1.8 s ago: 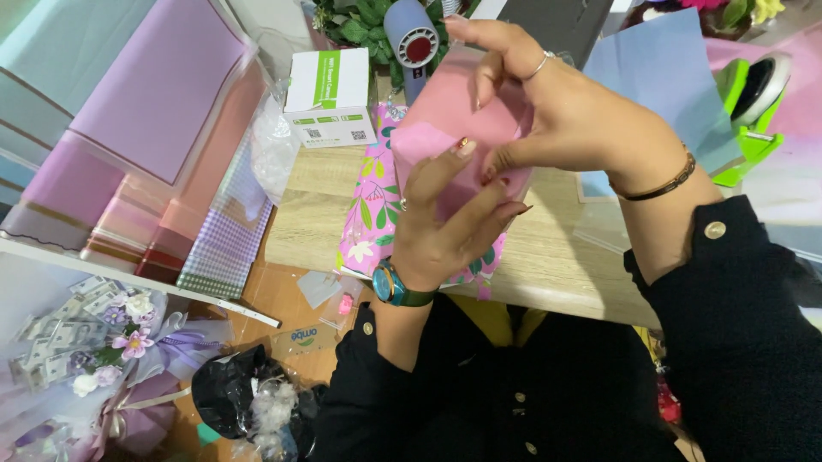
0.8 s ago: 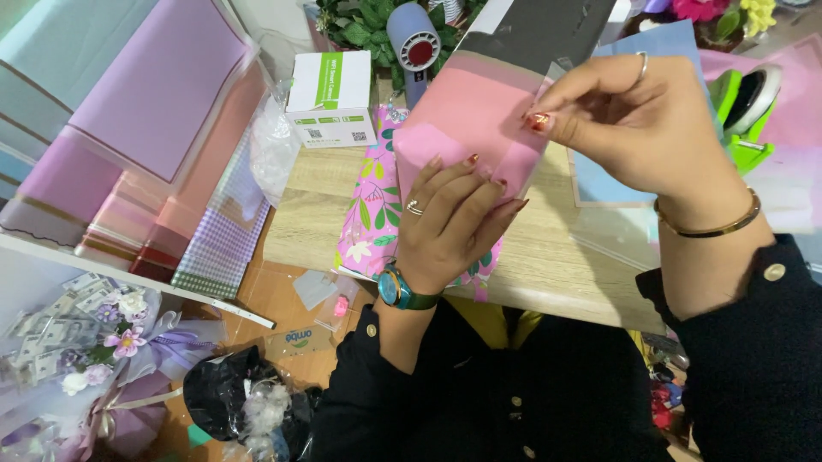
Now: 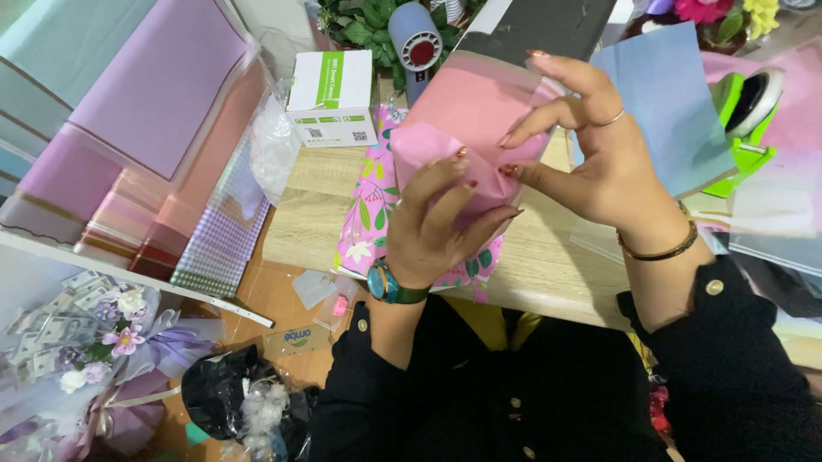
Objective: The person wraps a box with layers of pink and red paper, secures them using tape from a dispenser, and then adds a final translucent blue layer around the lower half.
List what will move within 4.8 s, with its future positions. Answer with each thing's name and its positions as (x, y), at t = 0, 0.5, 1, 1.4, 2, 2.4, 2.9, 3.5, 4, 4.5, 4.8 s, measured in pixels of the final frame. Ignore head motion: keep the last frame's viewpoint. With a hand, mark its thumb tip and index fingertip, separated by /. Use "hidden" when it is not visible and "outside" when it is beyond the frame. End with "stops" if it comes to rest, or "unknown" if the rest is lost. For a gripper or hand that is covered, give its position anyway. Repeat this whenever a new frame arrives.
box wrapped in pink, red and black paper: (495, 83) (496, 81) (491, 90) (500, 80) (500, 85) (500, 82) (496, 81) (507, 81) (513, 83) (511, 97) (511, 98)
left hand: (516, 210)/(475, 189) (509, 198)/(490, 180) (510, 207)/(495, 200) (506, 207)/(501, 193) (500, 206)/(493, 192) (506, 206)/(502, 198) (511, 201)/(501, 199) (499, 209)/(500, 205) (508, 215)/(491, 189) (505, 200)/(496, 182) (513, 204)/(507, 185)
right hand: (505, 169)/(539, 71) (509, 168)/(491, 112) (497, 174)/(459, 86) (524, 134)/(525, 122) (516, 161)/(516, 153) (503, 162)/(503, 154) (496, 174)/(494, 154) (516, 102)/(571, 18) (632, 61)/(660, 37) (582, 119)/(612, 78) (580, 120)/(604, 85)

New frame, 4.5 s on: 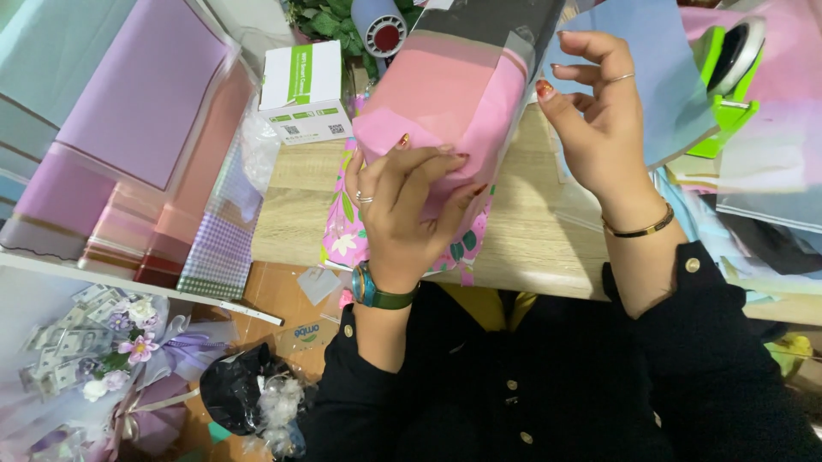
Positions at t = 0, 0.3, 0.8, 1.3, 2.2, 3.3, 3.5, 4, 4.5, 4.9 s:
box wrapped in pink, red and black paper: (462, 74) (461, 75) (489, 82) (541, 122) (562, 106) (551, 120) (550, 118) (533, 121) (540, 128) (555, 119)
translucent pale blue paper sheet: (774, 173) (774, 173) (774, 173) (774, 173) (774, 173) (722, 176) (596, 192) (593, 181) (555, 160) (544, 112)
left hand: (468, 180)/(457, 163) (476, 184)/(467, 165) (442, 145)/(417, 136) (589, 237)/(559, 174) (527, 190)/(501, 136) (526, 191)/(497, 141) (517, 192)/(494, 139) (448, 159)/(451, 149) (411, 149)/(430, 152) (540, 278)/(501, 141)
right hand: (542, 90)/(568, 44) (540, 91)/(562, 52) (547, 100)/(538, 71) (622, 157)/(604, 140) (587, 213)/(584, 172) (762, 207)/(804, 179) (632, 191)/(628, 168) (613, 187)/(621, 151) (592, 180)/(645, 106) (553, 147)/(636, 87)

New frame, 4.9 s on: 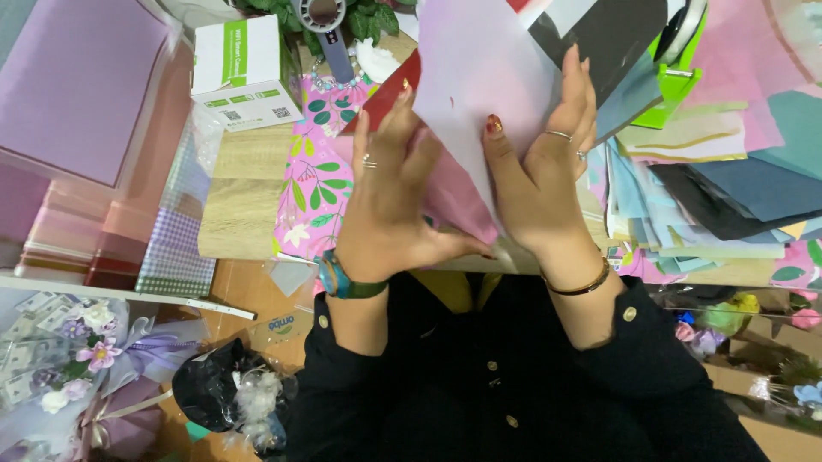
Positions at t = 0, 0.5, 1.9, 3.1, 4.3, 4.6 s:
box wrapped in pink, red and black paper: (495, 90) (487, 88) (461, 50) (482, 33) (508, 18) (506, 11)
translucent pale blue paper sheet: (488, 83) (465, 89) (421, 86) (444, 63) (463, 70) (466, 58)
left hand: (489, 257)/(441, 116) (483, 222)/(446, 173) (425, 226)/(325, 63) (461, 155)/(330, 73) (482, 155)/(346, 88) (487, 154)/(352, 84)
right hand: (493, 121)/(575, 53) (522, 113)/(493, 75) (482, 165)/(440, 74) (685, 49)/(682, 93) (664, 99)/(659, 112) (666, 117)/(659, 127)

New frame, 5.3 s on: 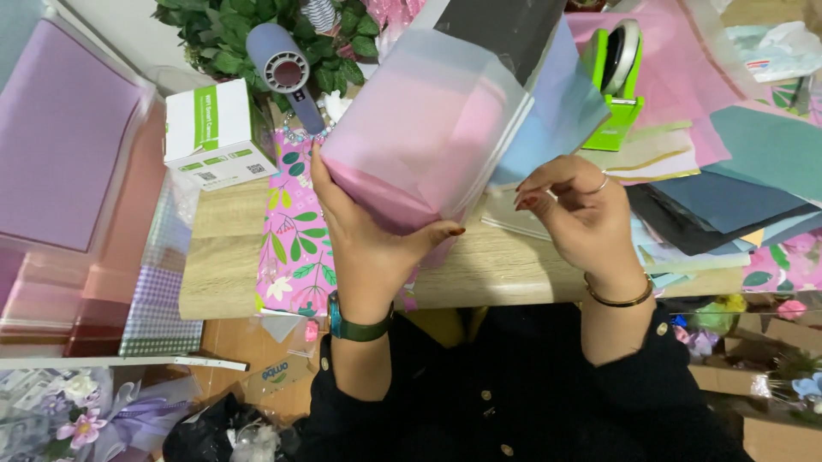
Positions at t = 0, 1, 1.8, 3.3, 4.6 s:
left hand: (459, 225)/(313, 151) (434, 233)/(322, 146) (457, 217)/(344, 121) (459, 202)/(323, 148) (459, 208)/(329, 147)
right hand: (529, 191)/(530, 188) (485, 167)/(487, 164) (463, 197)/(537, 143) (532, 138)/(529, 134) (516, 80)/(549, 60)

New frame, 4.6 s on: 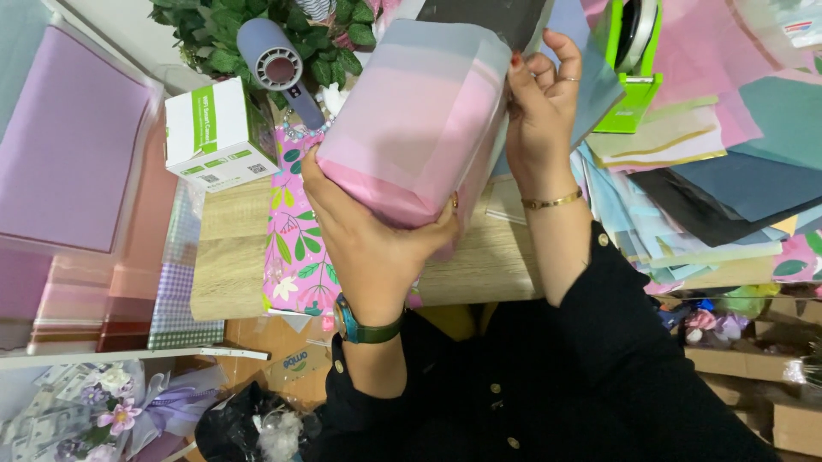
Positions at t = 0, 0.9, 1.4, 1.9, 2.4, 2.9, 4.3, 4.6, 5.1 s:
left hand: (451, 208)/(311, 151) (607, 262)/(501, 205) (607, 104)/(620, 48) (608, 102)/(622, 77) (593, 106)/(634, 72) (626, 98)/(641, 50) (527, 279)/(525, 261) (443, 196)/(295, 144) (432, 201)/(308, 144)
right hand: (513, 64)/(549, 39) (736, 55)/(731, 39) (646, 68)/(642, 73) (633, 102)/(629, 108) (630, 94)/(647, 103) (645, 126)/(643, 116) (530, 216)/(533, 212) (478, 186)/(511, 144) (441, 219)/(495, 153)

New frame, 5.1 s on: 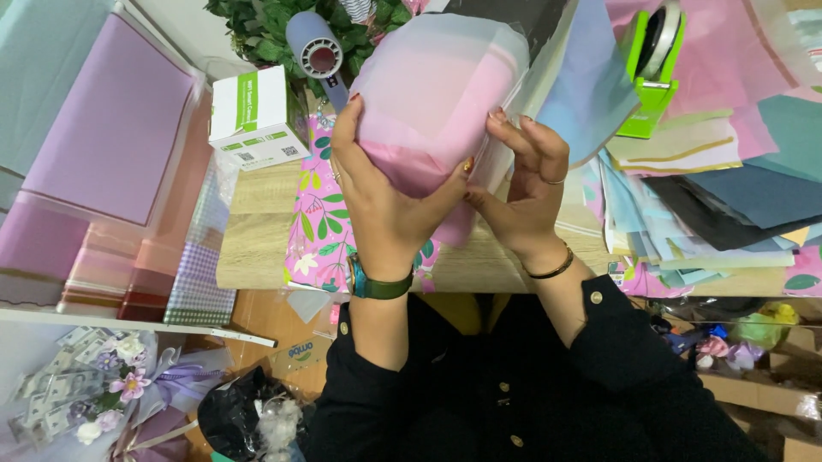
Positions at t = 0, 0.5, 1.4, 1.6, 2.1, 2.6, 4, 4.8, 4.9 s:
left hand: (461, 170)/(357, 103) (468, 176)/(332, 96) (473, 179)/(359, 112) (472, 180)/(360, 110) (459, 179)/(359, 113) (476, 192)/(360, 113) (632, 118)/(657, 64) (619, 114)/(652, 72) (612, 117)/(651, 63)
right hand: (466, 189)/(523, 128) (503, 152)/(562, 98) (541, 135)/(578, 97) (523, 153)/(523, 156) (478, 176)/(480, 178) (462, 177)/(476, 175) (667, 67)/(657, 84) (658, 117)/(656, 128) (691, 108)/(689, 114)

